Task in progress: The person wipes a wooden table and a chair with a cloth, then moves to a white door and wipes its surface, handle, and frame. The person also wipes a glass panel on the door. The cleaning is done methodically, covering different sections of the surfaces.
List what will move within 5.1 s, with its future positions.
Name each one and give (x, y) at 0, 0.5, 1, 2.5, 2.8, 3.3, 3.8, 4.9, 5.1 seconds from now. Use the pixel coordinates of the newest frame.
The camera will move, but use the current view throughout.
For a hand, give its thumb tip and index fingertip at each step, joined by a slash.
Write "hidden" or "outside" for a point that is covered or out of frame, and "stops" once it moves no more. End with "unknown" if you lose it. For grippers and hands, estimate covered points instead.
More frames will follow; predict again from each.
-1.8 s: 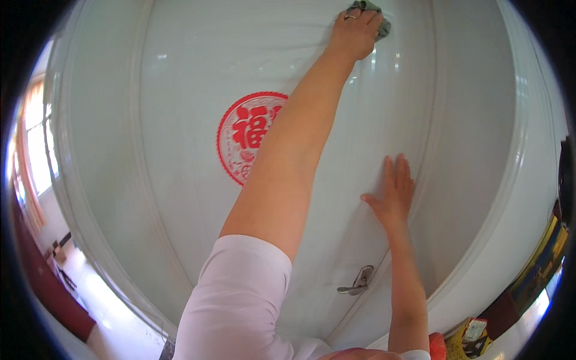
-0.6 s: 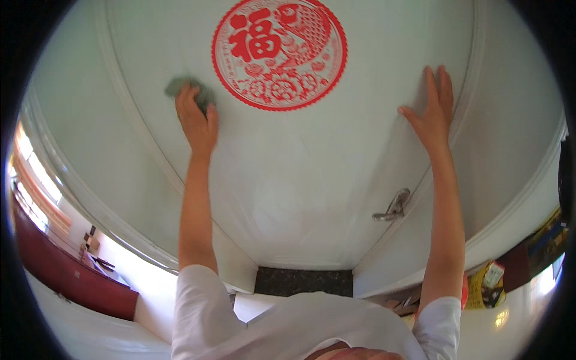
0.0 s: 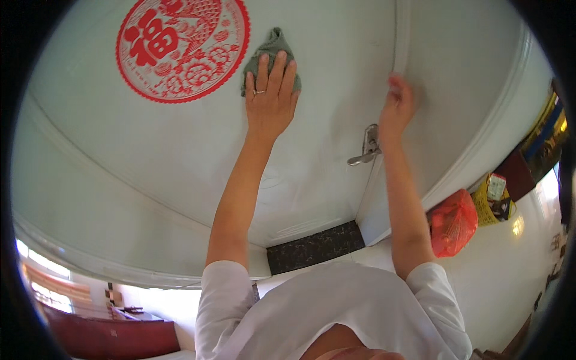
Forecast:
green cleaning cloth: (272, 59) (336, 78) (374, 88) (221, 175) (285, 194) (280, 203) (288, 197) (283, 189) (283, 199)
left hand: (295, 94)/(296, 68) (332, 104)/(347, 85) (368, 114)/(380, 99) (237, 183)/(227, 174) (280, 189)/(273, 193) (275, 202)/(275, 202) (281, 195)/(282, 195) (276, 192)/(277, 192) (272, 196)/(273, 191)
right hand: (391, 93)/(391, 76) (355, 172)/(354, 157) (361, 176)/(354, 158) (357, 175)/(357, 152) (354, 174)/(353, 151) (356, 176)/(355, 152) (355, 176)/(356, 151) (323, 204)/(315, 183) (313, 212)/(304, 194)

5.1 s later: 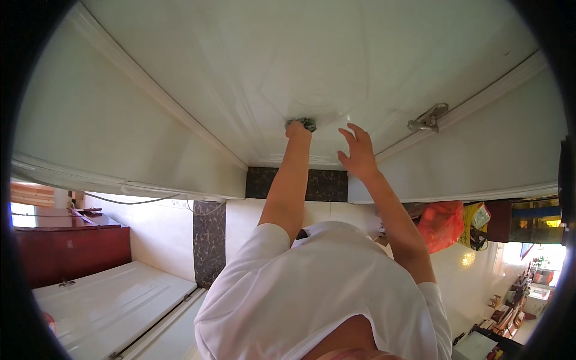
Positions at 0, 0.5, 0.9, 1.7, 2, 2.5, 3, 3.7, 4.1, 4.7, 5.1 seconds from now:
green cleaning cloth: (302, 124) (310, 123) (307, 122) (313, 96) (320, 98) outside (325, 0) (192, 4) (284, 78) (434, 89) (431, 124)
left hand: (292, 117)/(294, 112) (302, 117)/(302, 116) (296, 117)/(299, 115) (305, 93)/(303, 89) (324, 105)/(326, 96) (307, 18)/outside (334, 24)/outside (227, 7)/outside (297, 94)/(289, 71) (429, 111)/(444, 106) (423, 132)/(429, 126)
right hand: (342, 154)/(342, 131) (335, 161)/(334, 142) (334, 161)/(333, 142) (345, 160)/(346, 140) (344, 158)/(344, 139) (344, 150)/(344, 136) (340, 153)/(339, 140) (393, 86)/(403, 52) (380, 103)/(388, 72) (361, 170)/(360, 155) (390, 181)/(391, 169)

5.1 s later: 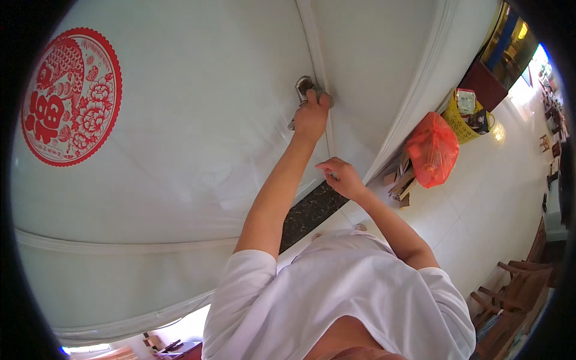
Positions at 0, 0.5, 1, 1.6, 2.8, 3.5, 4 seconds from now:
green cleaning cloth: (320, 96) (288, 118) (284, 105) (293, 110) (315, 78) (317, 90) (283, 130)
left hand: (320, 110)/(319, 100) (282, 120)/(286, 104) (282, 119)/(301, 107) (293, 122)/(305, 109) (303, 130)/(288, 111) (305, 127)/(295, 124) (303, 172)/(299, 165)
right hand: (328, 177)/(318, 168) (362, 190)/(354, 182) (337, 183)/(328, 178) (334, 190)/(326, 185) (312, 94)/(319, 79) (315, 100)/(320, 96) (298, 133)/(292, 126)

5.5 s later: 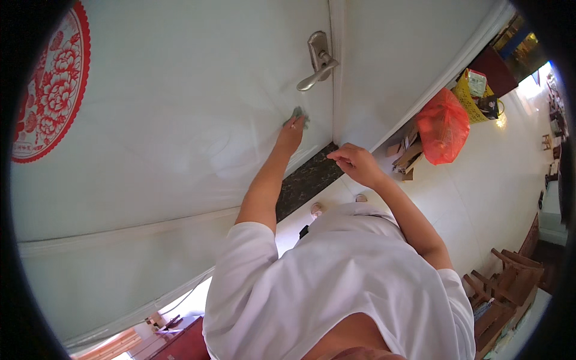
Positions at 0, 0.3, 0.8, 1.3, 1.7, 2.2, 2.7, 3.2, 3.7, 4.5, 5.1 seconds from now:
green cleaning cloth: (298, 117) (289, 97) (288, 108) (252, 101) (206, 117) (276, 124) (164, 172) (248, 145) (251, 152) (160, 194) (152, 196)
left hand: (294, 133)/(299, 122) (291, 110)/(293, 102) (286, 123)/(290, 116) (259, 117)/(262, 110) (207, 133)/(207, 116) (273, 143)/(274, 136) (171, 180)/(165, 169) (244, 151)/(242, 151) (245, 155)/(247, 147) (157, 188)/(153, 201) (143, 192)/(144, 208)
right hand: (341, 162)/(332, 158) (360, 167)/(352, 161) (354, 169)/(348, 165) (348, 162)/(342, 158) (346, 138)/(338, 135) (312, 139)/(303, 137) (301, 127)/(293, 125) (244, 106)/(235, 106) (263, 81)/(256, 80) (236, 135)/(221, 145) (204, 157)/(193, 170)

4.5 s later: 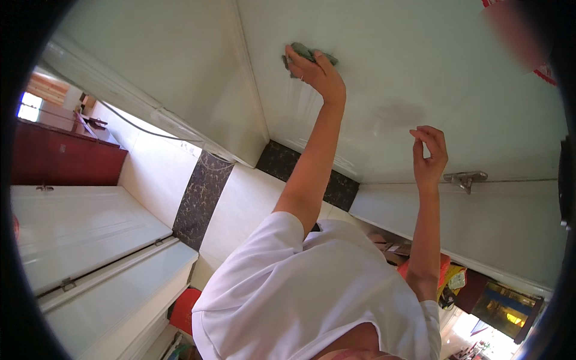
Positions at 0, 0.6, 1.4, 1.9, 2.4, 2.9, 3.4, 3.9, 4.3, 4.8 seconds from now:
green cleaning cloth: (306, 57) (297, 46) (313, 61) (253, 16) hidden hidden (239, 45) (230, 5) outside outside
left hand: (317, 53)/(287, 47) (303, 33)/(271, 38) (299, 40)/(302, 20) (110, 41)/(68, 35) unknown
right hand: (419, 141)/(412, 132) (398, 116)/(387, 109) (312, 90)/(327, 50) (253, 46)/(254, 7) unknown

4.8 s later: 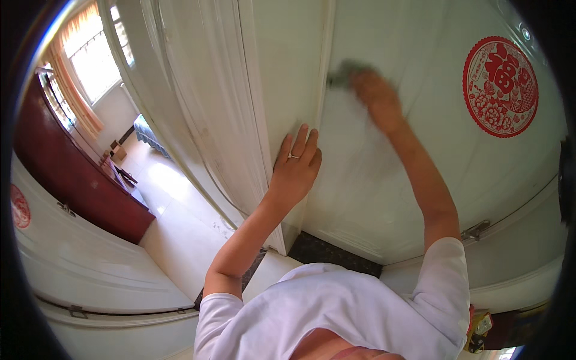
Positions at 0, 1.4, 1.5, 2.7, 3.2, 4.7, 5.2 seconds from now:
green cleaning cloth: (349, 76) (337, 100) (336, 110) (345, 117) (348, 94) (357, 113) (360, 87)
right hand: (361, 92)/(354, 80) (347, 115)/(340, 107) (347, 121)/(339, 114) (361, 128)/(351, 121) (363, 115)/(353, 104) (365, 124)/(359, 116) (375, 100)/(364, 89)

